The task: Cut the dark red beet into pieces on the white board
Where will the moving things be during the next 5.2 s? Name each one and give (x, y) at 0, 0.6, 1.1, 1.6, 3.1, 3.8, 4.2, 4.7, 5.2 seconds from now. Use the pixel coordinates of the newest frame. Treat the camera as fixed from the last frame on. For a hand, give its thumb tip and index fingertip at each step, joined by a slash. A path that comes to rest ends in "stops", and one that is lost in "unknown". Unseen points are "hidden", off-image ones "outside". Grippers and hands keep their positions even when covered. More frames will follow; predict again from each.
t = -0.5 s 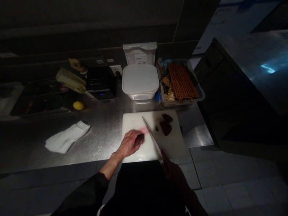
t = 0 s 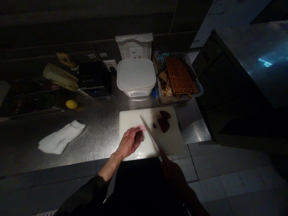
kitchen knife: (152, 138) (152, 139) (149, 138) (148, 138) (147, 136) (144, 130) (151, 126) (150, 133) (151, 133)
large dark red beet chunk: (139, 136) (141, 135) (142, 134) (142, 134) (143, 133) (142, 133) (137, 138) (134, 136) (133, 139)
left hand: (140, 142)/(141, 131) (142, 139)/(143, 128) (143, 138)/(144, 134) (144, 138)/(144, 134) (144, 137)/(145, 133) (143, 139)/(145, 134) (138, 144)/(135, 130) (135, 143)/(133, 130) (133, 144)/(137, 131)
right hand: (164, 162)/(161, 150) (164, 164)/(160, 151) (164, 168)/(157, 153) (164, 167)/(157, 153) (162, 166)/(154, 149) (154, 153)/(151, 141) (161, 150)/(159, 139) (159, 153)/(158, 142) (161, 154)/(160, 144)

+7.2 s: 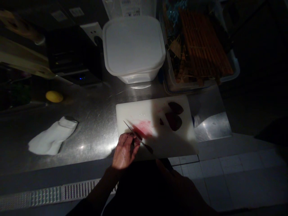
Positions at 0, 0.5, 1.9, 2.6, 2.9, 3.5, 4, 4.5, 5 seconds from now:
kitchen knife: (144, 144) (137, 136) (152, 138) (146, 143) (142, 135) (157, 131) (150, 139) (163, 134) (153, 142)
large dark red beet chunk: (135, 141) (135, 141) (136, 140) (137, 137) (136, 138) (143, 133) (143, 133) (134, 140) (133, 146)
small rounded beet offcut: (148, 148) hidden (156, 145) (151, 148) (154, 143) (159, 132) (162, 133) stops
left hand: (137, 144)/(137, 137) (137, 143)/(137, 136) (139, 143)/(138, 134) (138, 142)/(139, 136) (138, 142)/(140, 136) (160, 145)/(158, 126) (158, 142)/(160, 129) (137, 145)/(142, 133) (137, 157)/(133, 135)
right hand: (168, 186)/(156, 164) (156, 165)/(149, 150) (174, 173)/(165, 156) (173, 180)/(159, 160) (164, 165)/(155, 150) (177, 160)/(167, 145) (170, 161)/(160, 150) (180, 163)/(173, 151) (172, 170)/(165, 156)

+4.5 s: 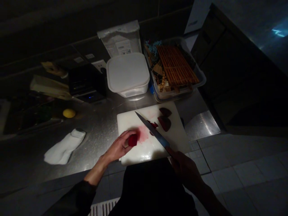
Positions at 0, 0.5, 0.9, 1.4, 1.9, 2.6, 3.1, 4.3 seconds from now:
kitchen knife: (157, 134) (149, 143) (156, 136) (155, 135) (155, 136) (151, 143) (144, 148) (140, 142)
large dark red beet chunk: (132, 140) (130, 141) (126, 140) (127, 139) (129, 139) (135, 139) stops
left hand: (135, 144)/(138, 134) (132, 149)/(129, 132) (129, 151)/(126, 130) (124, 147)/(129, 130) (131, 144)/(128, 132) (138, 142)/(135, 135) (137, 141)/(136, 138) (139, 141)/(137, 138)
right hand: (173, 158)/(167, 148) (166, 164)/(161, 155) (170, 158)/(167, 148) (169, 158)/(167, 148) (170, 159)/(168, 149) (168, 170)/(162, 158) (171, 186)/(154, 164) (163, 177)/(148, 157)

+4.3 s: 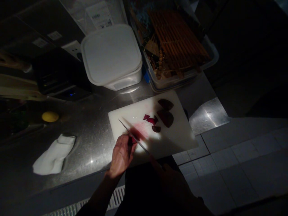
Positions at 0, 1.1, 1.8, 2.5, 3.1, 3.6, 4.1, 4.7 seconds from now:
kitchen knife: (139, 142) (144, 134) (154, 133) (155, 135) (156, 139) (147, 140) (137, 146) (136, 146)
large dark red beet chunk: (132, 140) (133, 140) (134, 138) (128, 148) (132, 144) stops
thin red beet slice: hidden (144, 130) (151, 125) stops
left hand: (136, 143)/(134, 140) (136, 144)/(134, 136) (134, 149)/(140, 138) (131, 156)/(121, 142) (135, 146)/(126, 131) (131, 150)/(133, 147) (134, 147)/(136, 147) (133, 145)/(136, 145)
right hand: (167, 178)/(149, 158) (164, 165)/(155, 148) (171, 163)/(165, 148) (174, 165)/(167, 150) (176, 167)/(169, 150) (158, 170)/(159, 160) (163, 182)/(147, 161) (162, 182)/(146, 159)

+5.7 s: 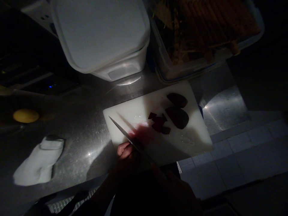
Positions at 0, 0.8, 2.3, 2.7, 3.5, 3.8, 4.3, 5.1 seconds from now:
kitchen knife: (137, 148) (136, 147) (135, 142) stops
right hand: (169, 187)/(152, 164) (167, 185)/(147, 161) (156, 182)/(156, 169) (164, 177)/(149, 157) stops

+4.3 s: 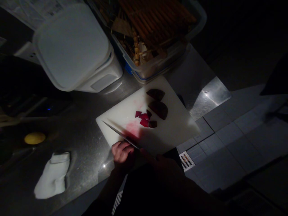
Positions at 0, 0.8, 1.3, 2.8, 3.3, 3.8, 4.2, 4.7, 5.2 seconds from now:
kitchen knife: (129, 141) (129, 141) (130, 142) (131, 143) (131, 148) (131, 147) (131, 147) (127, 143) (127, 142)
right hand: (159, 168)/(142, 150) (159, 167)/(142, 151) (160, 169)/(142, 152) (164, 171)/(145, 154) (169, 178)/(148, 159) (169, 178)/(147, 159) (168, 178)/(147, 159) (162, 171)/(143, 154) (162, 171)/(143, 153)

